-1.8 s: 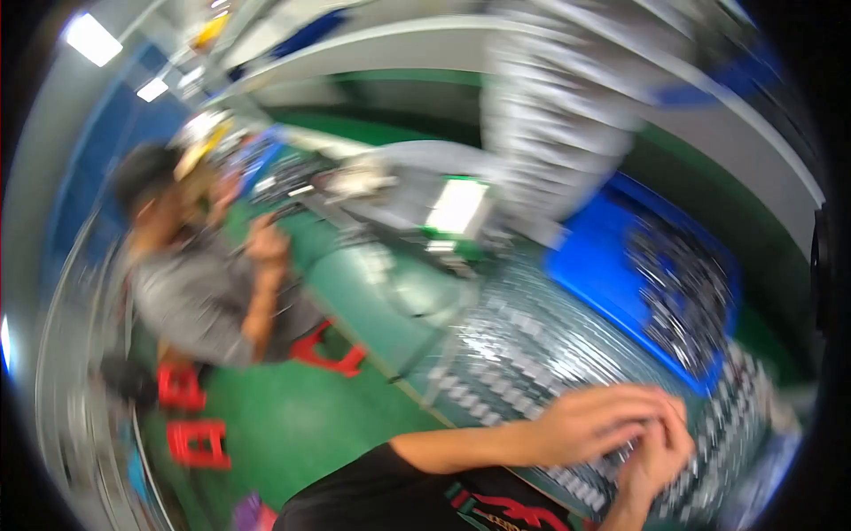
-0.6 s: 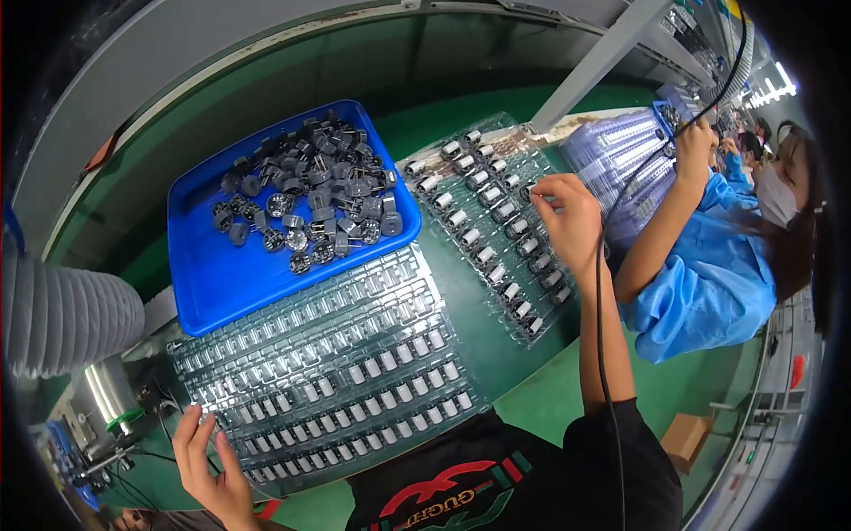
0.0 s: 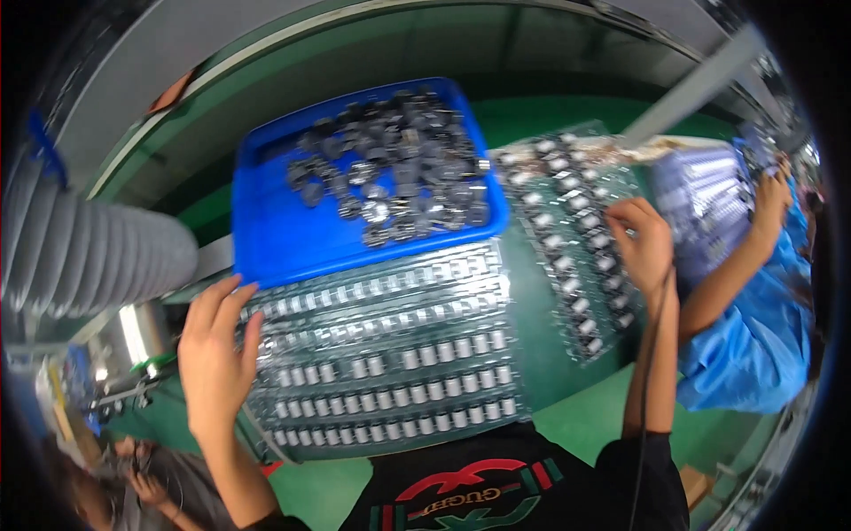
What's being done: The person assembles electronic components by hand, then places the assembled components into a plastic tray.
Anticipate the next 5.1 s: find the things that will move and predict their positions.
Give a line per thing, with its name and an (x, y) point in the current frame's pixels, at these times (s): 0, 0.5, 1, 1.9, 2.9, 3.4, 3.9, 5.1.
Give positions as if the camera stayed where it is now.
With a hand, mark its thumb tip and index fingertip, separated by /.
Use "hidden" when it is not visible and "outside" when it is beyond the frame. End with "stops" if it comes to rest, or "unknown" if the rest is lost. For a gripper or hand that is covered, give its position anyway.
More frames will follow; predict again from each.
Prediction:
assembled gray and white component: (606, 218) (596, 202) stops
round gray plug base: (311, 194) (311, 194) (293, 236) (344, 302) (359, 340) (385, 350) (388, 353) (379, 354)
white cylindrical component: (375, 364) (375, 364) (375, 364) hidden (417, 353) (402, 367) (401, 365) (391, 353)
left hand: (251, 317)/(246, 290) (279, 216)/(276, 183) (277, 242)/(286, 213) (321, 354)/(304, 306) (324, 364)/(327, 306) (365, 365)/(367, 315) (370, 370)/(375, 322) (380, 371)/(366, 329)
right hand: (613, 220)/(610, 213) (490, 307)/(470, 268) (386, 381)/(382, 365) (397, 374)/(375, 370) (401, 371)/(406, 335) (392, 380)/(395, 354) (394, 373)/(394, 346) (398, 369)/(400, 342)

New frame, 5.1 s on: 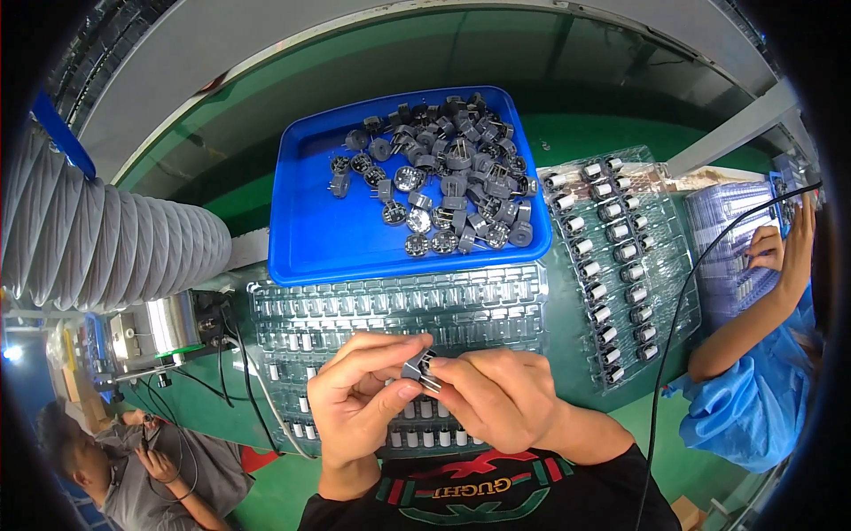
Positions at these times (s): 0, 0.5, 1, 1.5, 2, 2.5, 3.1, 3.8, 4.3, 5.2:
round gray plug base: (419, 366) (418, 360) (472, 350) (666, 272) (643, 268) (642, 250) stops
white cylindrical component: (431, 368) (428, 365) (484, 349) (671, 272) (649, 266) (647, 248) stops
round gray plug base: (339, 185) (339, 185) (339, 185) (339, 185) (339, 185) (339, 185) (339, 185) (341, 204) (342, 220) (375, 355)
white cylindrical component: hidden hidden hidden (388, 373) (388, 373) (388, 373) (388, 373) hidden hidden (456, 337)
left hand: (418, 384)/(410, 342) (396, 384)/(395, 329) (475, 438)/(449, 346) (292, 381)/(279, 351) (307, 380)/(295, 350) (308, 381)/(292, 350) (295, 377)/(282, 346) (341, 195)/(343, 168) (349, 235)/(340, 199) (352, 361)/(369, 333)
right hand: (435, 383)/(442, 360) (421, 390)/(427, 364) (484, 371)/(494, 343) (667, 284)/(671, 274) (645, 278)/(646, 267) (551, 338)/(583, 303) (413, 376)/(395, 362) (404, 385)/(395, 376) (407, 384)/(382, 373) (442, 355)/(453, 308)

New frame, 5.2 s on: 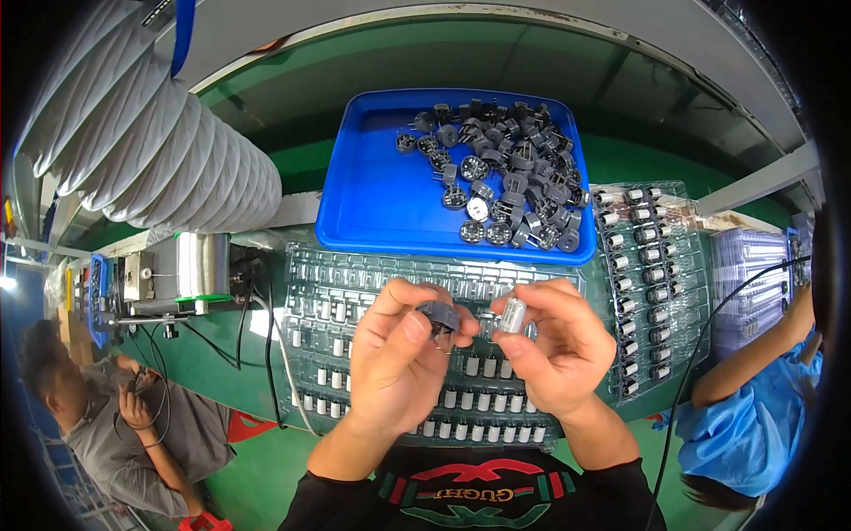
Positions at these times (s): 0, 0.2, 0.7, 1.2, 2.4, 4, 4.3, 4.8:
round gray plug base: (437, 319) (435, 296) (457, 302) (468, 325) (478, 342) hidden (459, 346) (654, 346)
white cylindrical component: (512, 316) (501, 328) (493, 328) (486, 332) (492, 358) hidden (463, 349) (658, 348)
left hand: (409, 323)/(427, 299) (414, 306)/(420, 282) (423, 309)/(436, 257) (443, 342)/(463, 289) (452, 372)/(469, 312) (402, 334)/(374, 287) (470, 359)/(450, 335) (471, 397)/(490, 380)
right hand: (494, 333)/(515, 285) (482, 354)/(504, 301) (475, 350)/(500, 298) (472, 347)/(497, 311) (482, 364)/(502, 341) (453, 379)/(459, 317) (485, 370)/(475, 356) (641, 359)/(651, 348)

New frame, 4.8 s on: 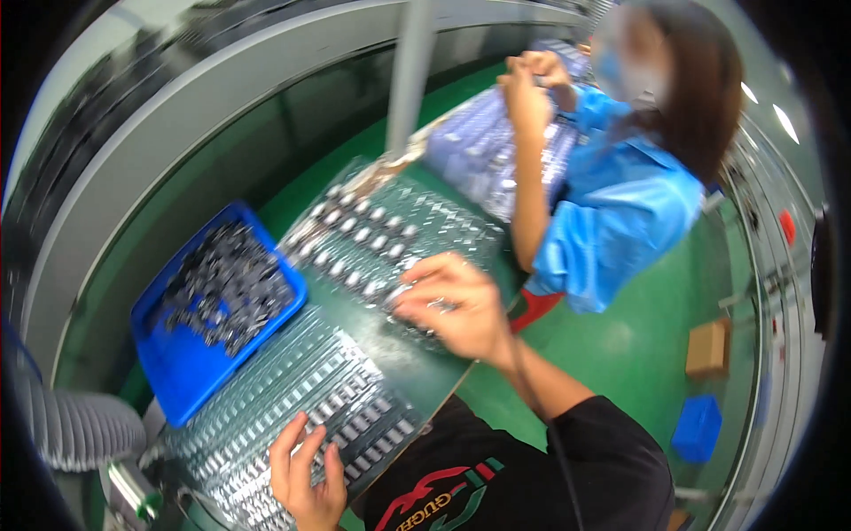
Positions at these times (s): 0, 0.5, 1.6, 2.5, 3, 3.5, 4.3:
round gray plug base: (396, 297) (434, 237) (412, 242) stops
white cylindrical component: (402, 295) (439, 233) (414, 237) stops
left hand: (321, 448)/(308, 429) (236, 501)/(226, 492) (224, 492)/(216, 479) (224, 474)/(207, 458) (228, 396)/(216, 389) (227, 405)/(217, 398) (197, 381)/(187, 347)
right hand: (405, 312)/(399, 300) (442, 235)/(441, 228) (439, 269)/(438, 249) (344, 431)/(321, 412) (340, 423)/(319, 406) (337, 412)/(322, 404) (322, 437)/(318, 417)

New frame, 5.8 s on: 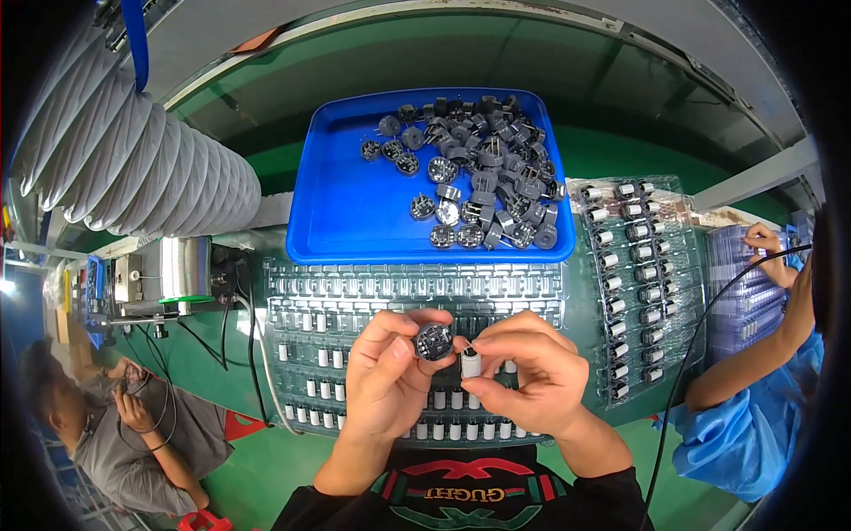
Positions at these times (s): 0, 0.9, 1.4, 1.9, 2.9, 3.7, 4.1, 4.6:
round gray plug base: (433, 341) (453, 367) (460, 371) (438, 369) (677, 329) (671, 328) stops
white cylindrical component: (471, 364) (462, 385) (469, 379) (448, 376) (683, 330) (677, 327) stops
left hand: (397, 350)/(408, 312) (428, 382)/(444, 347) (442, 383)/(454, 352) (424, 391)/(415, 359) (289, 368)/(284, 340) (318, 327)/(312, 295) (327, 324)/(319, 307) (400, 241)/(389, 205)
right hand: (460, 386)/(470, 343) (454, 398)/(470, 371) (471, 380)/(478, 366) (449, 392)/(458, 359) (680, 341)/(685, 332) (679, 359)/(701, 334) (511, 379)/(522, 347) (486, 362)/(488, 357)

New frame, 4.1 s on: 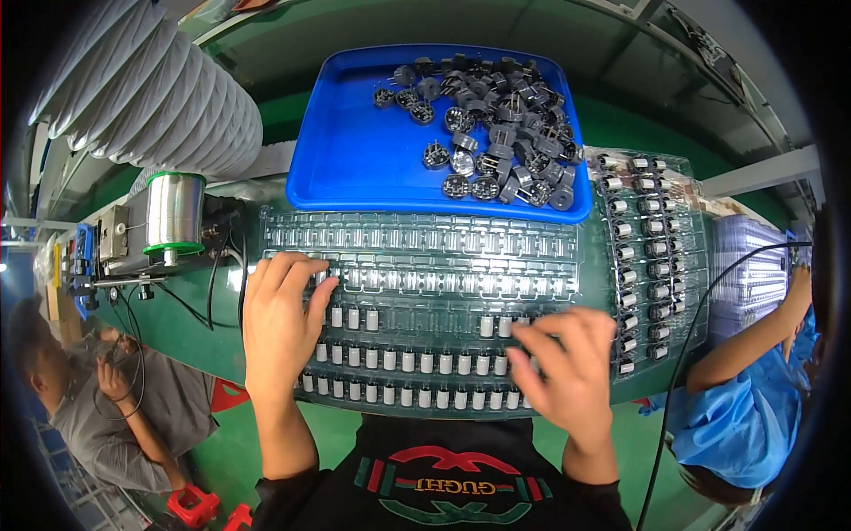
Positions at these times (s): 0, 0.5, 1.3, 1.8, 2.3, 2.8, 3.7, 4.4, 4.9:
round gray plug base: (435, 155) (435, 155) (408, 235) (449, 290) (429, 321) (429, 321) (443, 337) (447, 345) (453, 350)
white cylindrical component: (487, 325) hidden hidden hidden (481, 339) (496, 323) (463, 357) stops
left hand: (326, 281)/(319, 261) (412, 192)/(404, 153) (408, 260)/(388, 211) (453, 315)/(438, 262) (401, 320)/(419, 289) (401, 334)/(428, 289) (421, 354)/(439, 308) (428, 362)/(447, 319) (439, 366)/(448, 319)
right hand: (523, 347)/(537, 312) (496, 328)/(499, 322) (484, 333)/(485, 323) (511, 346)/(497, 331) (495, 346)/(474, 313) (511, 322)/(492, 301) (458, 382)/(465, 347) (460, 377)/(464, 342) (464, 371)/(461, 340)

